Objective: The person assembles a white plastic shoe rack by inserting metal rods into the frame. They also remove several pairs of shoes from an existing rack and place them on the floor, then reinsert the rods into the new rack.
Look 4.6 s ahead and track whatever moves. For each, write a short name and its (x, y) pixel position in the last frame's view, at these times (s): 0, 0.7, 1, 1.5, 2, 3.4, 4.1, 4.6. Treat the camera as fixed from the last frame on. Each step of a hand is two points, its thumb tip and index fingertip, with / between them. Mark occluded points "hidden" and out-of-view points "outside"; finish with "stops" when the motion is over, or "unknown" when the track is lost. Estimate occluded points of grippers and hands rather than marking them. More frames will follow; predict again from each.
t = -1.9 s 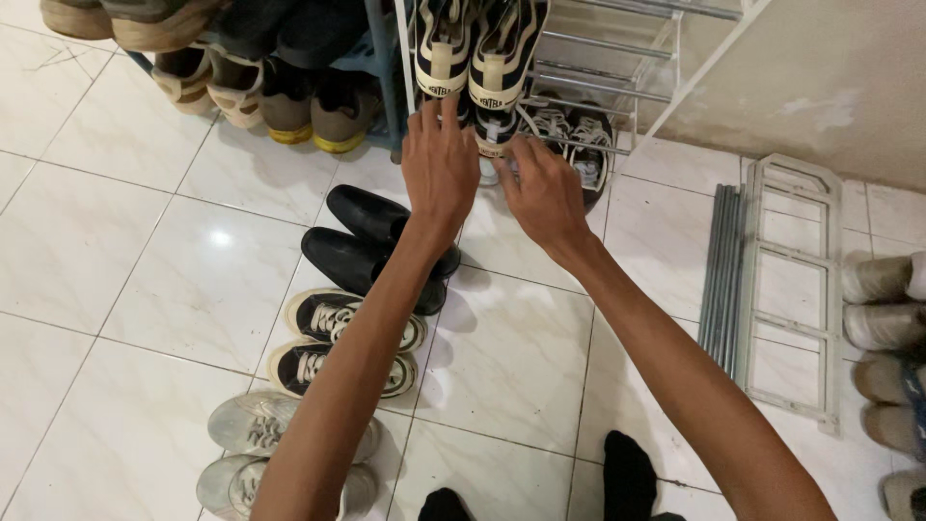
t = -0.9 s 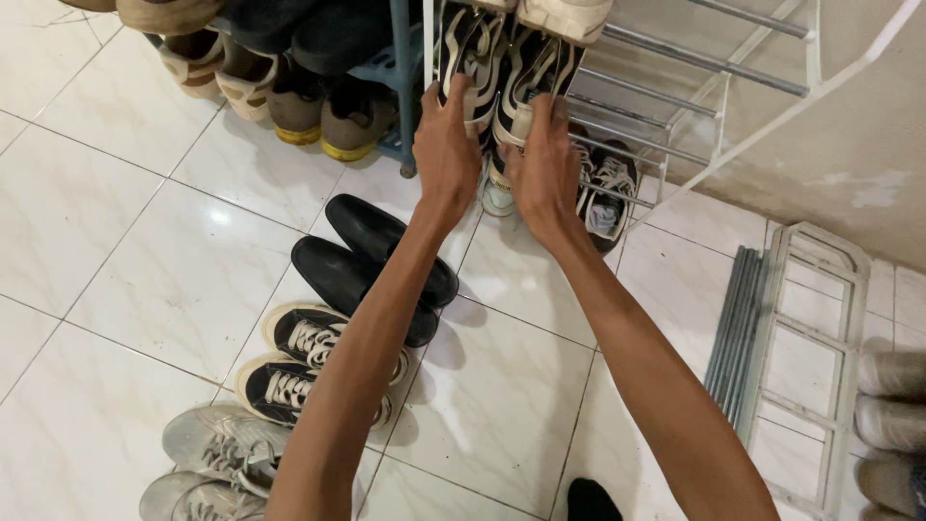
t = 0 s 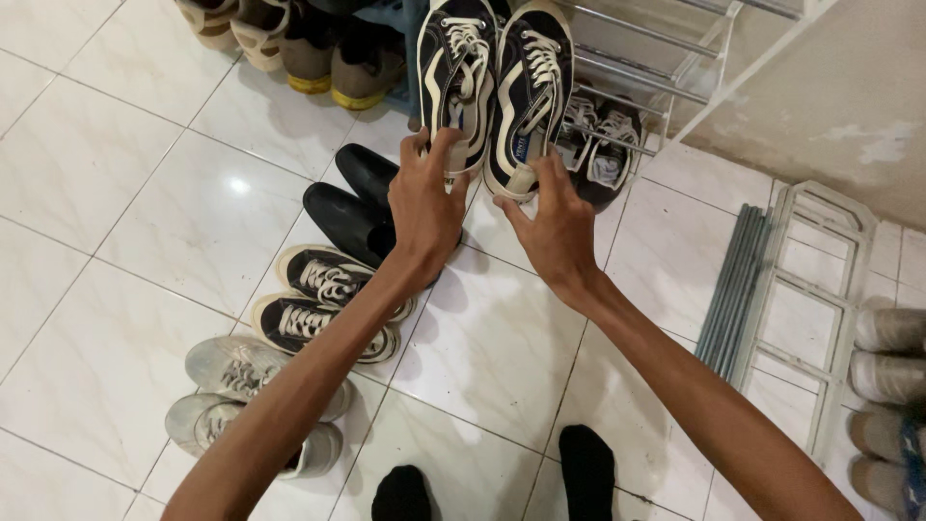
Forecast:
black sneaker with cream side stripe: (456, 80) (319, 222) (247, 257) (263, 269) (284, 249) (300, 242) (314, 241) (314, 239)
black sneaker with cream side stripe: (530, 98) (389, 217) (311, 232) (308, 234) (325, 218) (350, 208) (363, 188) (354, 202)
left hand: (470, 170)/(456, 136) (385, 270)/(363, 238) (352, 284)/(321, 265) (359, 286)/(329, 271) (380, 284)/(365, 266) (368, 270)/(351, 257) (370, 277)/(356, 270) (372, 279)/(356, 267)
right hand: (496, 200)/(530, 166) (429, 292)/(446, 252) (400, 291)/(399, 246) (407, 263)/(395, 230) (406, 263)/(391, 223) (395, 250)/(385, 209) (417, 245)/(403, 227) (420, 263)/(403, 243)

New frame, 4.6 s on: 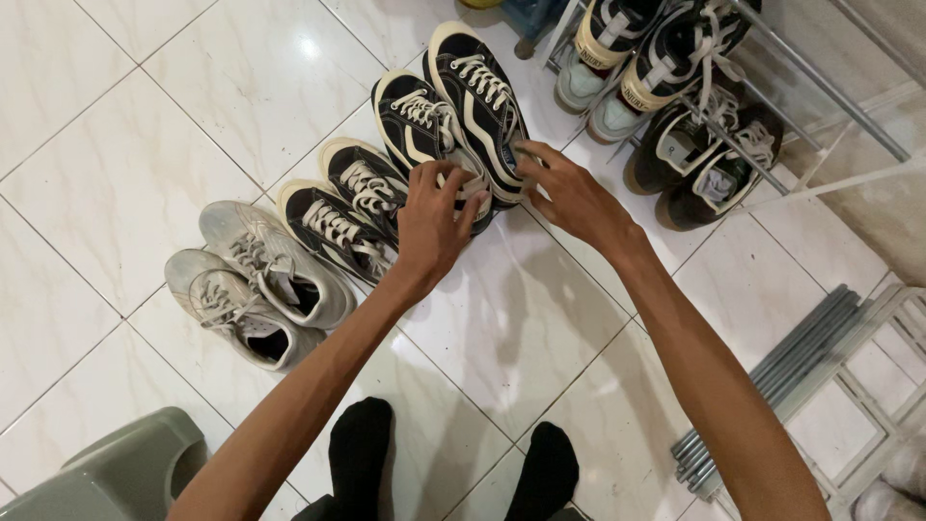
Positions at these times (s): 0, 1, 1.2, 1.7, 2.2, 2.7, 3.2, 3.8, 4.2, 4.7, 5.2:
black sneaker with cream side stripe: (422, 133) (423, 134) (420, 128) (415, 156) stops
black sneaker with zigzag stripe: (616, 26) (616, 26) (616, 26) (616, 26) (616, 26) outside outside (632, 42) (597, 54) (385, 66) (268, 208)
black sneaker with zigzag stripe: (677, 52) (677, 52) (677, 52) (677, 52) (677, 52) (687, 27) (688, 31) (691, 78) (662, 96) (488, 75) (329, 154)
left hand: (483, 196)/(470, 178) (477, 198)/(464, 177) (483, 194)/(470, 171) (514, 143)/(502, 118) (581, 77)/(586, 49) (611, 61)/outside (614, 46)/(631, 8) (622, 82)/(634, 60) (583, 113)/(602, 79) (381, 176)/(389, 140) (302, 281)/(294, 269)
right hand: (530, 198)/(520, 170) (517, 195)/(513, 168) (502, 193)/(515, 161) (550, 136)/(562, 129) (568, 135)/(574, 107) (648, 66)/(700, 30) (643, 80)/(691, 47) (654, 130)/(696, 107) (627, 166)/(672, 138) (467, 201)/(497, 165) (370, 258)/(363, 227)

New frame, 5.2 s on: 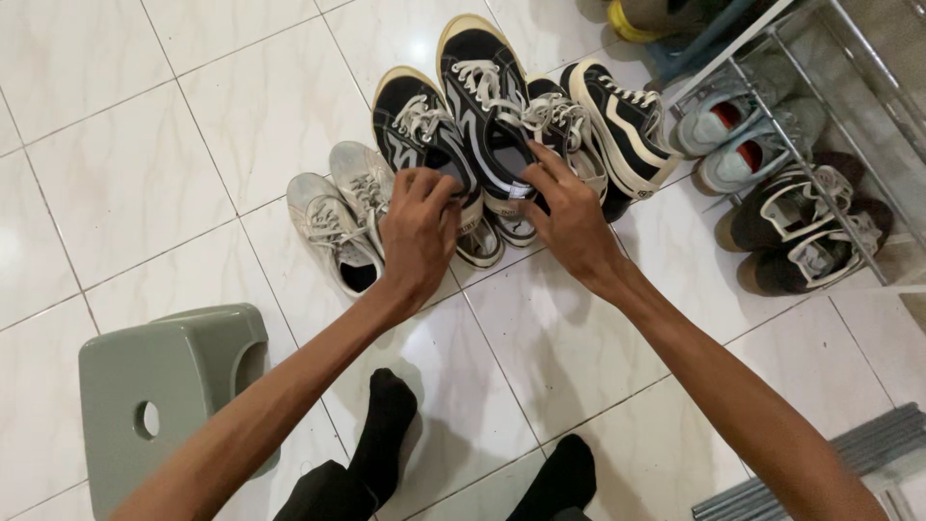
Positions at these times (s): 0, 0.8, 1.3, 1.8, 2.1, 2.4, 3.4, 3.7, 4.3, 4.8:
black sneaker with zigzag stripe: (422, 142) (432, 195) (431, 192) (433, 190) (431, 184) (437, 209) stops
black sneaker with zigzag stripe: (489, 110) (477, 158) (481, 160) (482, 161) (485, 156) (498, 170) stops
left hand: (453, 206)/(455, 190) (469, 256)/(479, 249) (463, 256)/(476, 246) (484, 242)/(476, 233) (496, 226)/(481, 211) (537, 178)/(529, 169) (856, 126)/(866, 108) outside outside outside
right hand: (515, 204)/(521, 174) (516, 227)/(512, 208) (516, 225)/(513, 197) (528, 220)/(509, 190) (515, 218)/(516, 190) (574, 175)/(581, 168) outside outside outside outside

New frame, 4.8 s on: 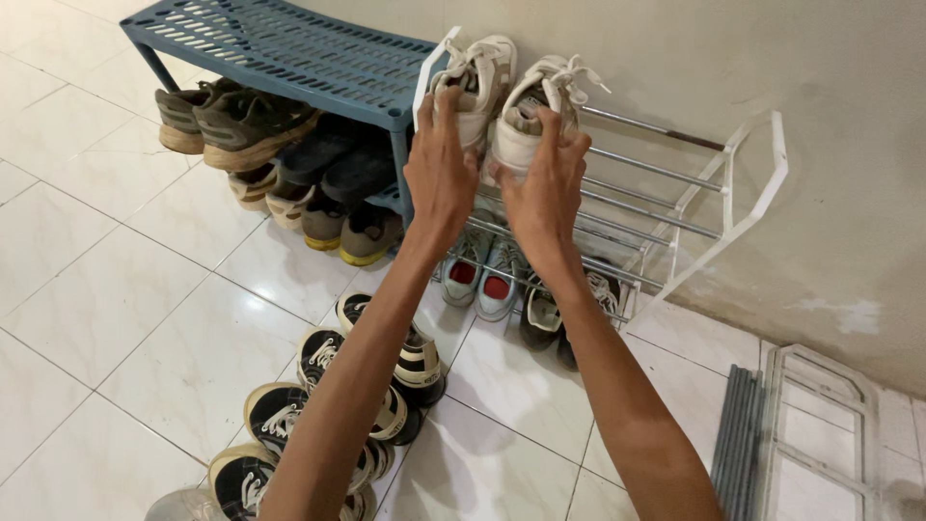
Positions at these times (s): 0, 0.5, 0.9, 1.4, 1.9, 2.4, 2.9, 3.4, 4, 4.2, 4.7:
cream lace-up sneaker: (470, 87) (452, 101) (391, 129) (200, 252) (43, 465) outside outside outside outside outside outside
cream lace-up sneaker: (535, 113) (526, 132) (483, 147) (295, 232) (136, 401) (147, 516) outside outside outside (187, 517) (190, 510)
left hand: (469, 148)/(455, 92) (456, 185)/(439, 133) (404, 215)/(371, 165) (224, 356)/(171, 330) outside outside outside outside outside outside outside
right hand: (493, 172)/(537, 111) (483, 207)/(529, 156) (436, 239)/(480, 184) (277, 356)/(279, 305) outside/(113, 479) outside outside outside outside outside outside

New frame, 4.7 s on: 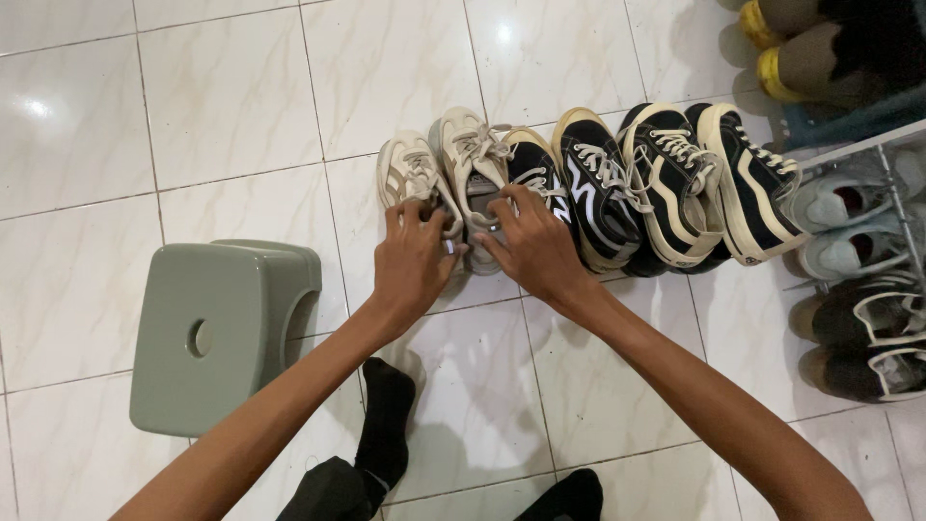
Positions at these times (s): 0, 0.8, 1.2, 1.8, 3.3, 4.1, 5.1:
dark brown sneaker with white laces: (865, 313) (865, 313) (865, 313) (865, 313) (879, 297) (883, 306) (898, 191)
dark brown sneaker with white laces: (871, 370) (871, 370) (871, 370) (871, 370) (859, 348) (848, 353) (882, 254)
left hand: (463, 249)/(447, 220) (448, 202)/(443, 194) (566, 201)/(564, 184) (813, 242)/(824, 226) (862, 332)/(908, 329) (887, 360)/outside (899, 306)/outside
right hand: (480, 237)/(494, 212) (502, 221)/(516, 201) (594, 209)/(611, 193) (888, 278)/(905, 279) (892, 379)/outside (903, 404)/outside outside

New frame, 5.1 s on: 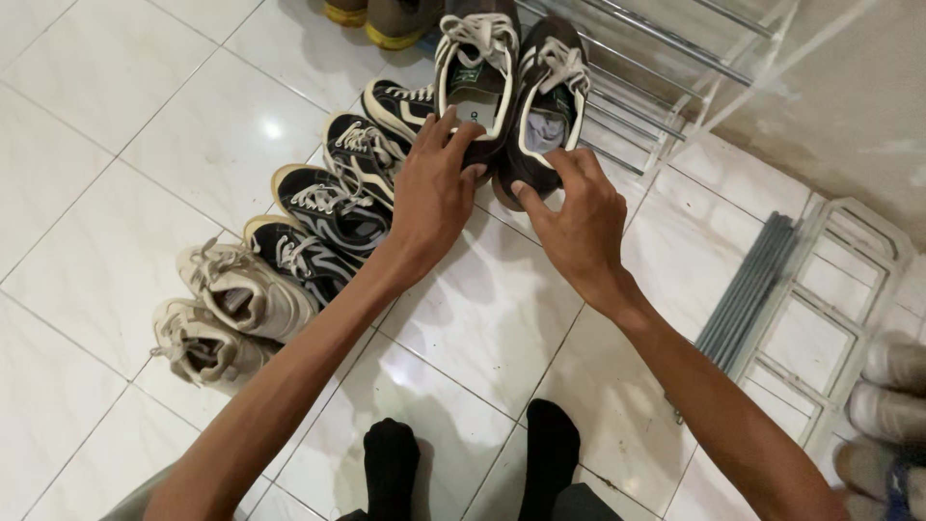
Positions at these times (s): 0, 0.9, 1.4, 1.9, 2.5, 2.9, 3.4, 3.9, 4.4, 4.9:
dark brown sneaker with white laces: (475, 80) (288, 181) (304, 187) (303, 188) (288, 185) (288, 186) (292, 193) (231, 196) (222, 188) (225, 188)
dark brown sneaker with white laces: (547, 109) (346, 133) (350, 141) (349, 145) (357, 143) (354, 142) (312, 131) (264, 144) (266, 154) (270, 158)
left hand: (474, 171)/(476, 131) (327, 226)/(297, 206) (345, 231)/(320, 211) (340, 224)/(313, 215) (329, 202)/(313, 188) (345, 218)/(318, 182) (336, 225)/(295, 209) (274, 225)/(235, 205) (258, 209)/(217, 186) (253, 220)/(215, 199)
right hand: (518, 187)/(542, 157) (370, 192)/(362, 163) (369, 195)/(349, 164) (352, 205)/(340, 146) (363, 172)/(371, 133) (362, 190)/(373, 142) (311, 177)/(320, 133) (258, 181)/(272, 142) (252, 183)/(266, 148) (259, 190)/(252, 157)

